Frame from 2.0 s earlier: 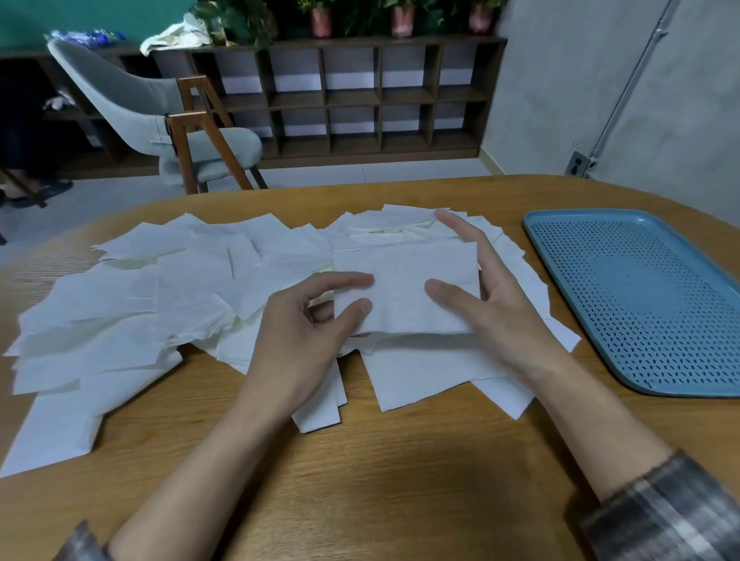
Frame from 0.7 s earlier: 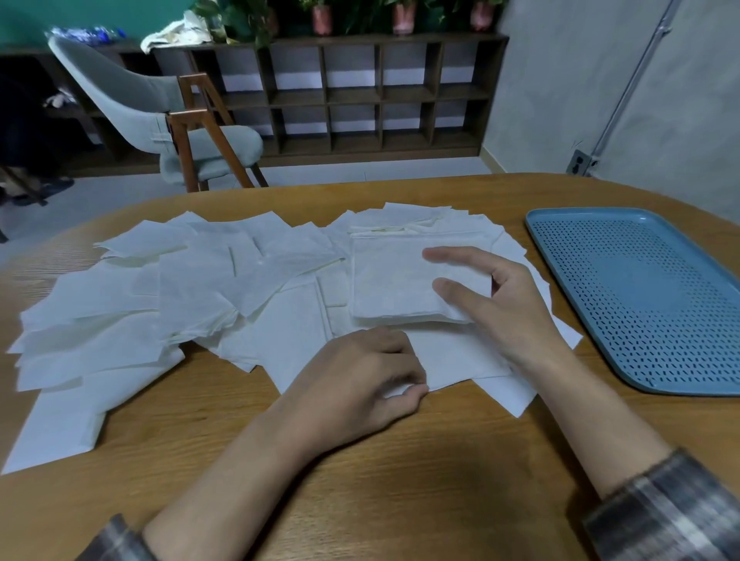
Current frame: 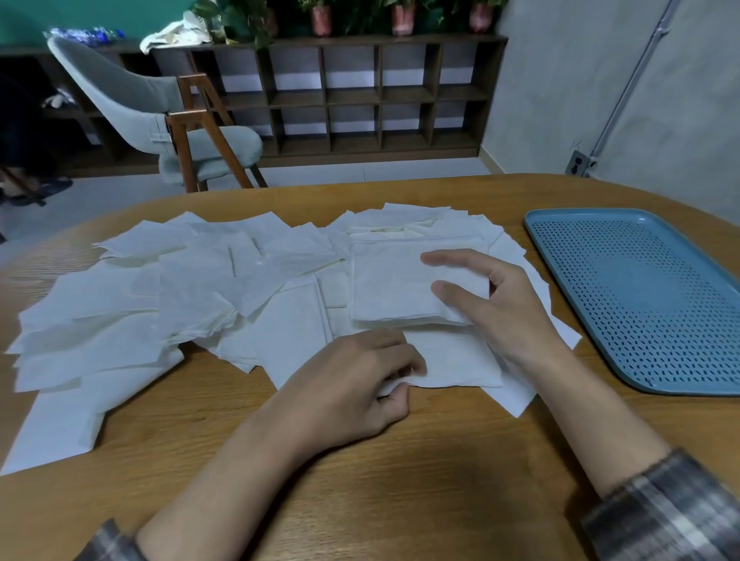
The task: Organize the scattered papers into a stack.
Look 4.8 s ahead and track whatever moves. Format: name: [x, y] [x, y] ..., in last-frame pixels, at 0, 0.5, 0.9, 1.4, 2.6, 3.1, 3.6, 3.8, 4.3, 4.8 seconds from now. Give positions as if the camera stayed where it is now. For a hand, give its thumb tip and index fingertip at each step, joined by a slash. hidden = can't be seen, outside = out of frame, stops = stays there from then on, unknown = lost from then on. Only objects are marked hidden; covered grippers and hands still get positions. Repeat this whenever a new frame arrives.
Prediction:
thick stack of white paper napkins: [416, 281] [417, 282] [417, 282] [418, 282] [400, 298] [396, 298] [393, 293] [407, 294] [422, 279] [423, 278]
white paper napkin: [442, 356] [442, 353] [443, 348] [438, 352] [393, 305] [393, 304] hidden hidden hidden hidden
white paper napkin: hidden hidden hidden [425, 370] [425, 370] [425, 370] [425, 370] [425, 370] [441, 359] [425, 335]
left hand: [407, 382]/[421, 368] [413, 367]/[417, 368] [404, 365]/[426, 368] [415, 371]/[424, 368] [372, 296]/[355, 267] [367, 286]/[342, 246] [371, 293]/[346, 229] [395, 311]/[367, 237] [426, 385]/[420, 381] [390, 334]/[404, 328]
right hand: [437, 285]/[424, 260] [438, 284]/[427, 252] [439, 286]/[426, 253] [439, 286]/[426, 253] [418, 296]/[408, 253] [420, 284]/[418, 228] [434, 287]/[416, 246] [429, 296]/[416, 278] [441, 280]/[428, 264] [446, 281]/[429, 257]

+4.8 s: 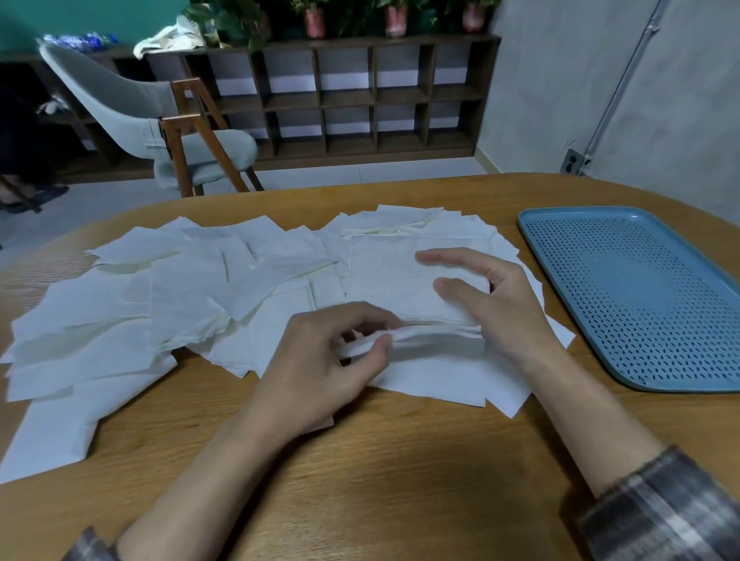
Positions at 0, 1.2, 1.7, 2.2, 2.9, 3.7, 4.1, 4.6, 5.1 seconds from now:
thick stack of white paper napkins: [415, 280] [389, 302] [386, 308] [396, 295] [426, 273] [415, 275] [387, 304] [387, 303] [397, 295]
white paper napkin: [416, 337] [379, 302] [379, 312] hidden hidden hidden hidden hidden hidden
white paper napkin: [431, 376] [431, 376] [431, 376] [431, 376] [431, 376] [380, 327] [375, 316] [377, 312] hidden
left hand: [383, 336]/[396, 330] [355, 291]/[337, 251] [364, 301]/[348, 259] [362, 289]/[332, 233] [411, 365]/[410, 328] [366, 299]/[365, 293] [358, 296]/[348, 265] [353, 284]/[332, 251] [378, 294]/[336, 226]
right hand: [438, 282]/[420, 259] [413, 295]/[401, 247] [405, 297]/[401, 237] [416, 278]/[443, 199] [445, 274]/[433, 250] [415, 289]/[407, 296] [413, 303]/[400, 268] [412, 288]/[403, 251] [424, 274]/[439, 201]

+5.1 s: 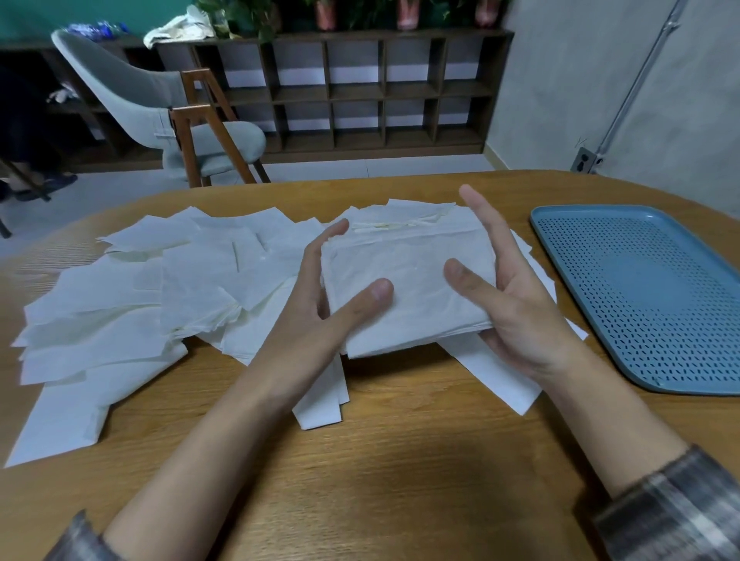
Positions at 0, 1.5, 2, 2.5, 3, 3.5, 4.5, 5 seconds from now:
thick stack of white paper napkins: [410, 288] [442, 268] [442, 269] [430, 270] [411, 264] [408, 267] stops
white paper napkin: [495, 367] [490, 361] [485, 375] [430, 350] [396, 329] [393, 330] [389, 318] [388, 330]
left hand: [393, 286]/[351, 217] [456, 387]/[456, 352] [425, 354]/[421, 354] [377, 310]/[355, 317] [335, 291]/[322, 293] [379, 300]/[377, 290] [364, 287]/[360, 271] [369, 293]/[370, 292]
right hand: [439, 268]/[456, 194] [460, 269]/[450, 252] [461, 269]/[449, 253] [462, 255]/[437, 251] [432, 297]/[420, 291] [425, 299]/[423, 300] [432, 282]/[419, 291] [421, 304]/[409, 294]

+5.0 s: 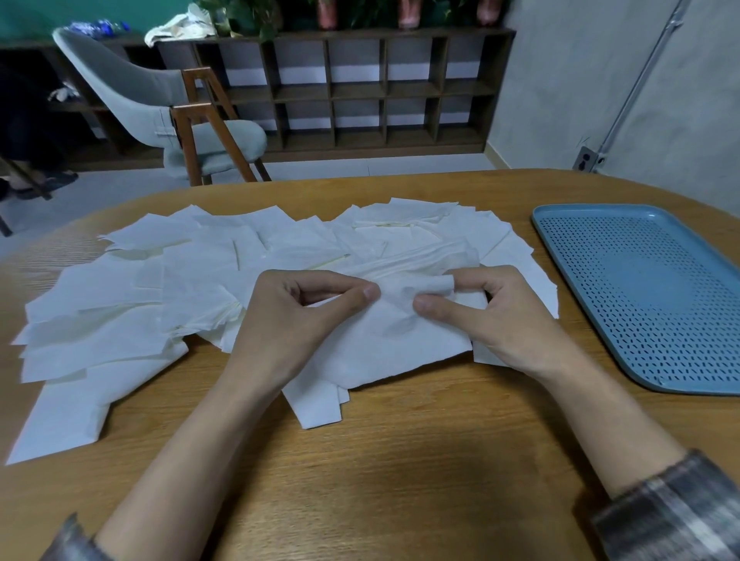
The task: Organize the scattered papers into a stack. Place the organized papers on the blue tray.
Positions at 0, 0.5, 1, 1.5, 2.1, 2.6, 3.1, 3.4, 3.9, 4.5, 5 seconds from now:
thick stack of white paper napkins: [407, 263] [407, 263] [403, 292] [410, 296] [411, 295] [403, 298] [407, 299] [452, 280] [615, 216] [595, 225] [597, 227]
left hand: [371, 292]/[373, 290] [382, 303]/[379, 291] [374, 285]/[371, 279] [349, 257]/[336, 241] [375, 285]/[386, 222] [388, 296]/[391, 265] [399, 316]/[392, 250] [445, 292]/[437, 233] [594, 218]/[575, 175] [578, 222]/[556, 200] [582, 225]/[559, 203]
right hand: [424, 303]/[411, 293] [433, 276]/[421, 287] [423, 281]/[414, 219] [450, 246]/[447, 198] [452, 254]/[463, 206] [418, 296]/[402, 251] [424, 305]/[418, 250] [468, 289]/[463, 232] [637, 218]/[638, 168] [621, 227]/[623, 200] [626, 224]/[625, 196]

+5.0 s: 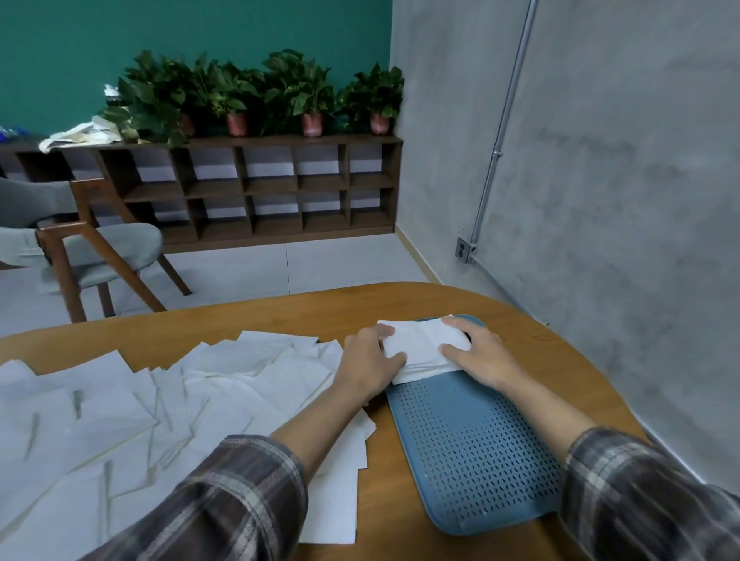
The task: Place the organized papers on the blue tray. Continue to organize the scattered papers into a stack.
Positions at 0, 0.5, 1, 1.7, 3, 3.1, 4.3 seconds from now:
thin stack of white paper napkins: hidden hidden hidden outside outside outside [70, 538]
left hand: [403, 353]/[389, 329] [410, 358]/[399, 326] [412, 358]/[400, 314] [128, 521]/[139, 476] [91, 511]/[94, 492] [84, 511]/[84, 506] [38, 503]/outside
right hand: [442, 347]/[444, 318] [429, 348]/[431, 320] [422, 349]/[426, 313] [212, 476]/[203, 443] [144, 520]/[133, 510] [140, 525]/[132, 514] [128, 503]/[143, 459]

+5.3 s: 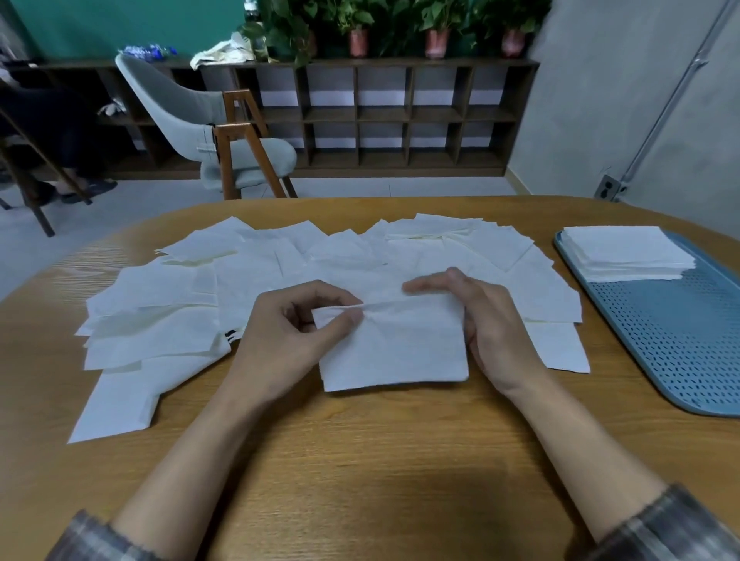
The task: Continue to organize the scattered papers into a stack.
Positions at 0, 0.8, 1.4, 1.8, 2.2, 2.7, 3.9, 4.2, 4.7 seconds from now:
thin stack of white paper napkins: [394, 335] [383, 329] [411, 317] [409, 318] [415, 319] [406, 316] [386, 333] [393, 330] [393, 333]
white paper napkin: [346, 261] [346, 261] [334, 269] [332, 277] [324, 293] [289, 295] [385, 328] hidden hidden
left hand: [353, 312]/[357, 312] [352, 300]/[348, 302] [327, 300]/[320, 275] [303, 277]/[311, 278] [297, 284]/[308, 272] [267, 278]/[273, 275] [355, 304]/[355, 322] [355, 302]/[358, 296] [349, 303]/[346, 294]
right hand: [443, 270]/[409, 289] [408, 304]/[412, 267] [433, 302]/[423, 293] [433, 304]/[419, 295] [420, 287]/[407, 291] [427, 285]/[413, 286] [410, 296]/[403, 302] [416, 298]/[406, 304] [412, 297]/[405, 297]

